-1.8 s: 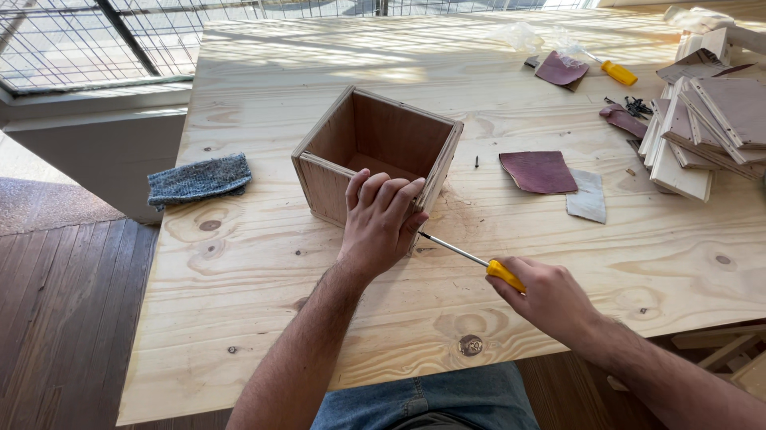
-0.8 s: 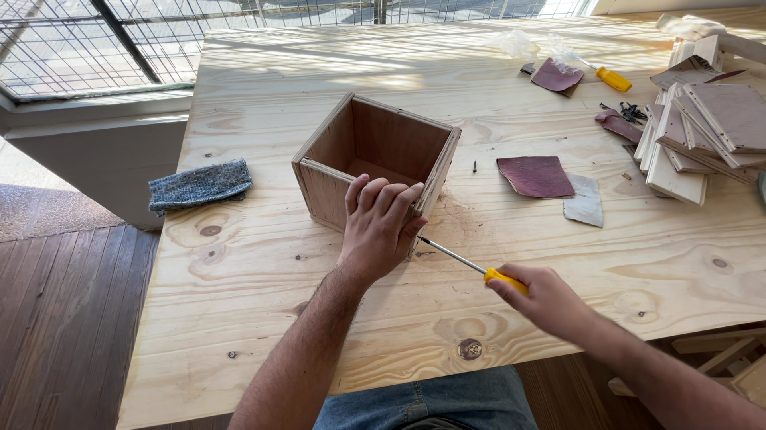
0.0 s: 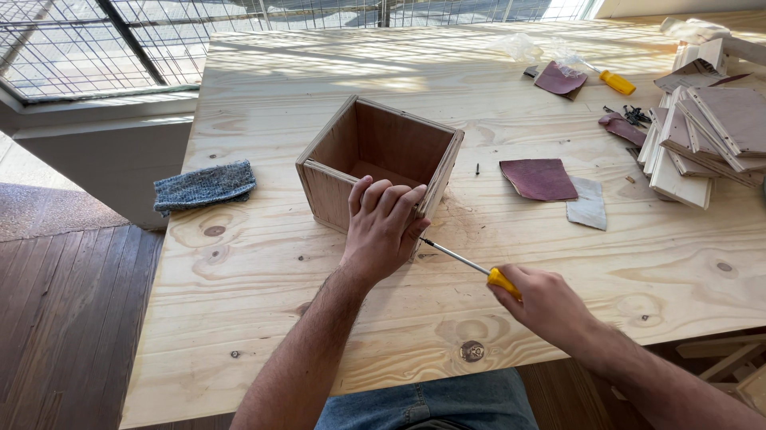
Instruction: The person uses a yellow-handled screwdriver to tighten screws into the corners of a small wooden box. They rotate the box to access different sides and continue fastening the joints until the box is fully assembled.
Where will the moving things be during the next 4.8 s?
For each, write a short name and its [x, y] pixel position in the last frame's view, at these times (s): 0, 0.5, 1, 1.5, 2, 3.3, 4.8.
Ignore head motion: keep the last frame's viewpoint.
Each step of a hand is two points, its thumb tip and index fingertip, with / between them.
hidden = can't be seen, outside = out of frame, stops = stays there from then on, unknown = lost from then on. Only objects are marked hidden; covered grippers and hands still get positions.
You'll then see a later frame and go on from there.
right hand: [495, 291]/[496, 277] [492, 285]/[498, 277] [495, 283]/[495, 263] [490, 283]/[500, 279] [514, 269]/[495, 276] [512, 268]/[500, 282] [567, 290]/[526, 286]

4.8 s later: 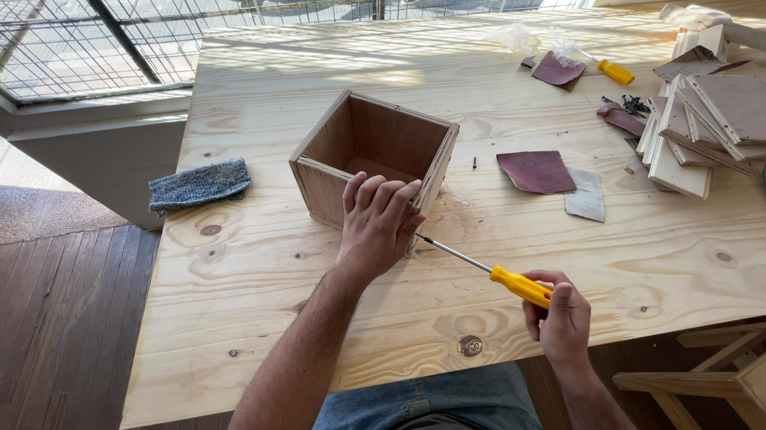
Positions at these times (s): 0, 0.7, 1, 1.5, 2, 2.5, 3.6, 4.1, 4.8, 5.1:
left hand: [421, 213]/[415, 184] [419, 215]/[431, 196] [422, 234]/[414, 241] [420, 234]/[415, 242] [423, 234]/[413, 243] [420, 233]/[419, 242] [423, 235]/[419, 240] [423, 233]/[419, 241] [426, 234]/[416, 243] [425, 233]/[422, 239]
right hand: [566, 284]/[525, 280] [550, 283]/[541, 254] [543, 287]/[539, 262] [548, 277]/[532, 265] [540, 284]/[550, 249] [553, 278]/[540, 262] [544, 285]/[542, 266] [561, 283]/[551, 242] [553, 280]/[533, 255] [530, 293]/[556, 268]

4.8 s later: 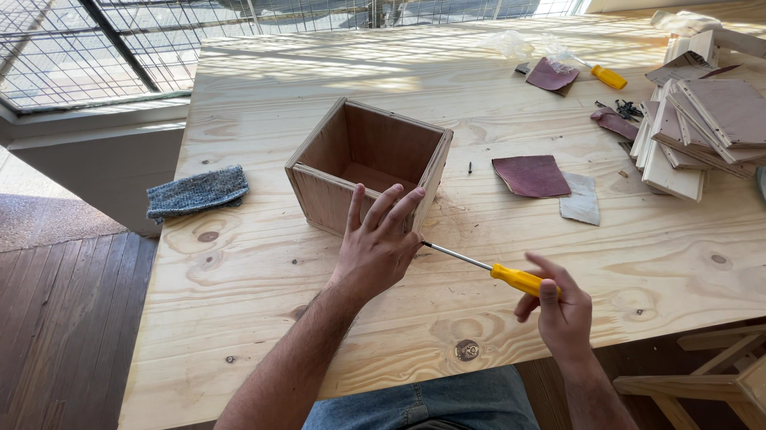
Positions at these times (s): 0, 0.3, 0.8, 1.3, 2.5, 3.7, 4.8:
yellow-handled screwdriver: [498, 271] [502, 271] [506, 266] [531, 265] [467, 217] [514, 226] [466, 282]
small black screw: [423, 242] [423, 243] [420, 241] [421, 241] hidden [464, 174] [464, 174]
left hand: [421, 238]/[412, 247] [421, 237]/[418, 242] [419, 238]/[417, 239] [419, 235]/[416, 237] [409, 243]/[434, 212] [428, 226]/[397, 202] [407, 201]/[388, 207]
right hand: [548, 281]/[528, 257] [525, 294]/[551, 270] [537, 281]/[568, 266] [489, 224]/[480, 218] [454, 219]/[462, 218] [506, 176]/[505, 167] [487, 286]/[500, 280]

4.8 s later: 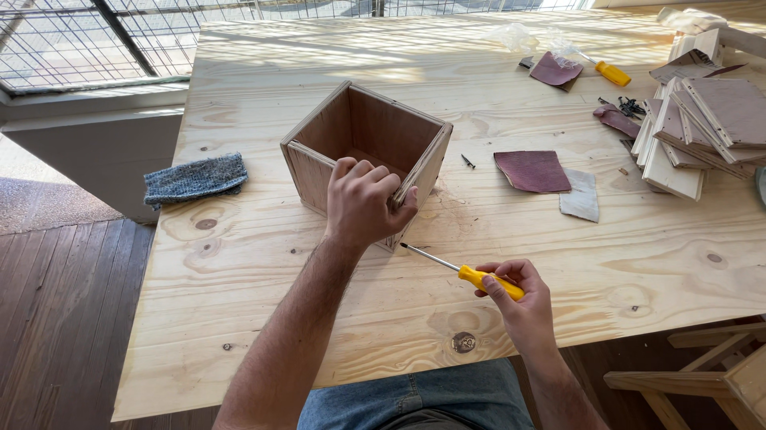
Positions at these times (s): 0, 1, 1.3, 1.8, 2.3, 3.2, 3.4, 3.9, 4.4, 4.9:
small wooden box: [366, 153] [407, 175] [407, 181] [406, 179] [397, 173] stops
yellow-handled screwdriver: [466, 274] [590, 218] [549, 144] [486, 118] [448, 125] [418, 133] [425, 121] [420, 125] [425, 128] [432, 121]
left hand: [410, 190]/[390, 196] [336, 145]/[329, 188] [350, 165]/[336, 204] [346, 165]/[337, 203] [333, 150]/[326, 185] [422, 178]/[427, 186] stops
right hand: [486, 278]/[499, 272] [661, 199]/[683, 175] [619, 85]/[655, 23] [521, 55]/outside [459, 75]/[475, 17] [385, 77]/[431, 80] [377, 56]/[462, 53] [399, 109]/[420, 66] [424, 83]/[390, 52] [394, 62]/[467, 44]

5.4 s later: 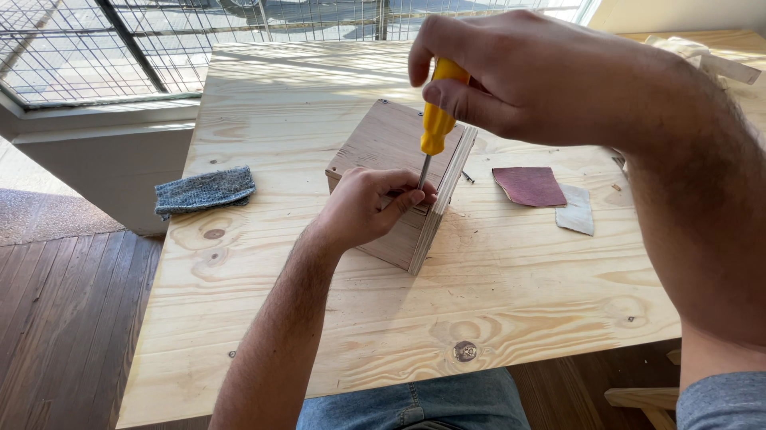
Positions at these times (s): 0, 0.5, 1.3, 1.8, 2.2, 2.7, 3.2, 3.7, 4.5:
yellow-handled screwdriver: [432, 141] [435, 141] [439, 149] [437, 144] [439, 139] [432, 146] [443, 139] stops
right hand: [439, 92]/[422, 80] [410, 103]/[465, 68] [426, 97]/[452, 90] [441, 101]/[429, 66] [414, 115]/[466, 64] [439, 116]/[420, 87] [465, 103]/[439, 67] [433, 95]/[462, 58] [423, 111]/[440, 69]

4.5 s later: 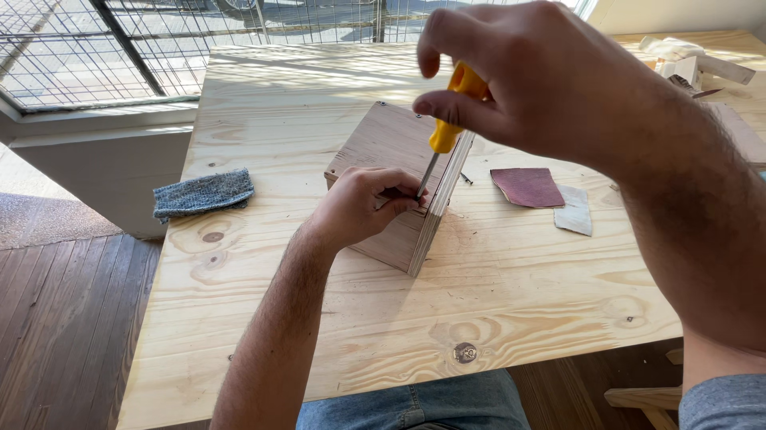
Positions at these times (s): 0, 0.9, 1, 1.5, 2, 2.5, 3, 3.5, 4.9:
yellow-handled screwdriver: [443, 140] [435, 130] [441, 125] [434, 116] [427, 132] [439, 143] [429, 175] [544, 191] [464, 236]
small black screw: hidden [415, 193] [417, 194] [416, 193] [415, 195] [410, 192] hidden hidden [470, 177]
left hand: [416, 201]/[423, 193] [421, 204]/[413, 193] [422, 204]/[416, 192] [423, 204]/[413, 191] [418, 203]/[413, 193] [425, 206]/[394, 184] [433, 213]/[404, 172] [452, 236]/[407, 172] [343, 208]/[337, 164]
right hand: [420, 113]/[436, 71] [444, 116]/[427, 70] [412, 106]/[453, 46] [423, 77]/[403, 29] [451, 109]/[401, 47] [407, 168]/[432, 164] [407, 196]/[423, 206] [427, 194]/[424, 196] [456, 248]/[438, 215]

